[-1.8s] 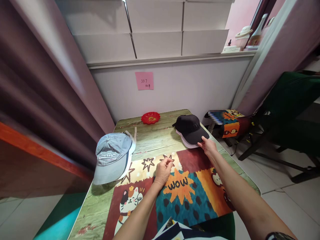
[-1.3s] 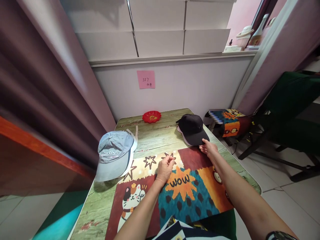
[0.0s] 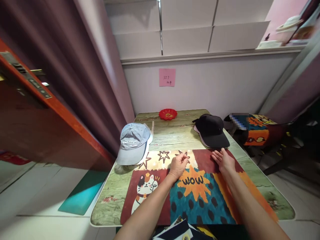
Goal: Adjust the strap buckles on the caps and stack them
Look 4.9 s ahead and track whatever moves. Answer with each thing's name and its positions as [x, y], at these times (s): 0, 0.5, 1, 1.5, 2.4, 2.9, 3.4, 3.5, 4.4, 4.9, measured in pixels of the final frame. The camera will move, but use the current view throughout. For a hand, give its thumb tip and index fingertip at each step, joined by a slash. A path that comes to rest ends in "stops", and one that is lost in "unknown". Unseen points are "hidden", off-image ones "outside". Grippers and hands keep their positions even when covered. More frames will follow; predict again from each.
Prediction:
gray "Always" cap: [134, 142] [134, 142] [134, 142] [137, 142] [147, 130] [179, 141] [179, 141] [175, 143] [180, 146] [181, 151]
left hand: [187, 160]/[189, 161] [185, 163]/[187, 163] [133, 136]/[135, 134] [133, 133]/[136, 131] [139, 115]/[142, 113] [166, 124]/[165, 120] [152, 130]/[162, 132] [151, 127]/[159, 128] [168, 135]/[166, 134] [171, 136]/[169, 134]
right hand: [220, 148]/[220, 151] [189, 133]/[189, 139] [185, 137]/[187, 139] [184, 137]/[186, 139] [182, 129]/[178, 131] [185, 130]/[181, 127] [188, 128]/[184, 127] [188, 127]/[183, 127] [188, 129]/[186, 129] [183, 129]/[181, 133]

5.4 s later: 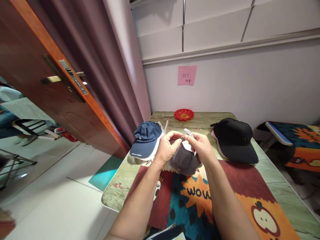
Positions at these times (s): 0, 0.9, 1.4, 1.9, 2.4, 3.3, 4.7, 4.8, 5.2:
left hand: [183, 140]/[184, 138] [181, 140]/[180, 135] [181, 140]/[179, 134] [182, 141]/[179, 134] [183, 142]/[180, 136] [184, 146]/[181, 139] [180, 143]/[180, 143] stops
right hand: [184, 135]/[189, 142] [183, 134]/[185, 142] [182, 135]/[185, 143] [181, 135]/[184, 144] [182, 137]/[186, 146] [181, 137]/[183, 143] [180, 145]/[179, 143] [181, 145]/[181, 143] [185, 137]/[186, 144]

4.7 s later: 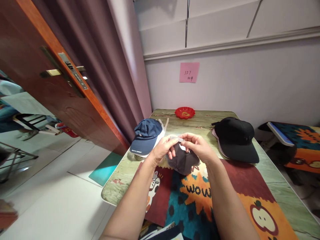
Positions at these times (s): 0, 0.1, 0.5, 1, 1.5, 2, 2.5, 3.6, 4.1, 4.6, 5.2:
left hand: [180, 141]/[180, 141] [182, 143]/[182, 142] [184, 144]/[181, 142] [184, 143]/[181, 139] [180, 140]/[181, 137] [181, 140]/[182, 138] [183, 143]/[183, 140] [190, 149]/[187, 145] [182, 143]/[178, 139] [181, 142]/[177, 140] [177, 138]/[175, 140]
right hand: [181, 143]/[180, 141] [182, 142]/[182, 141] [186, 135]/[187, 142] [187, 135]/[189, 139] [183, 134]/[187, 139] [187, 138]/[188, 140] [187, 138]/[189, 140] [187, 145]/[190, 147] [180, 148]/[179, 138] [178, 145]/[178, 140] [180, 143]/[179, 140]

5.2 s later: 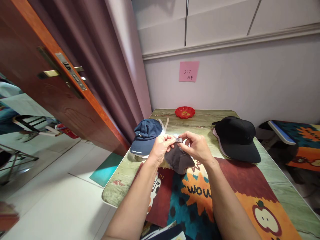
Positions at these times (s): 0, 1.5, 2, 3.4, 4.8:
gray "Always" cap: [179, 158] [181, 156] [181, 156] [180, 157] [179, 146]
left hand: [178, 139]/[175, 140] [182, 144]/[177, 138] [183, 146]/[180, 139] [178, 140]/[174, 141] [176, 130]/[173, 137]
right hand: [181, 144]/[179, 140] [182, 141]/[183, 144] [182, 139]/[183, 144] [179, 143]/[176, 139] [177, 134]/[176, 131]

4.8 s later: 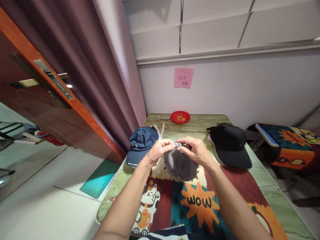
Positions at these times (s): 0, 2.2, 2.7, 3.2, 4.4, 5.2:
gray "Always" cap: [180, 162] [206, 145] [234, 129] [231, 140] [232, 142] [232, 142]
left hand: [176, 146]/[173, 151] [185, 171]/[187, 174] [184, 178]/[185, 179] [183, 178]/[185, 179] [141, 136]/[140, 134] [140, 129]/[141, 129]
right hand: [177, 149]/[175, 144] [217, 148]/[216, 139] [247, 147]/[251, 144] [248, 154]/[263, 155] [187, 153]/[187, 152] [181, 152]/[180, 151]

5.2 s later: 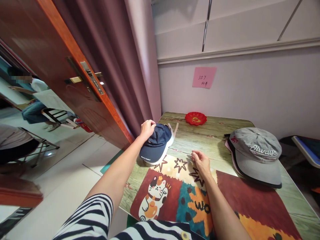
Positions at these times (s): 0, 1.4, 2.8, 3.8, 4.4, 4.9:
navy blue cap: [156, 141] [199, 153] [199, 160] [202, 162] [199, 164] [197, 164]
right hand: [193, 152]/[192, 152] [222, 142]/[203, 143] [206, 157]/[206, 161] [204, 147]/[204, 152] [205, 145]/[201, 148] [211, 143]/[204, 148]

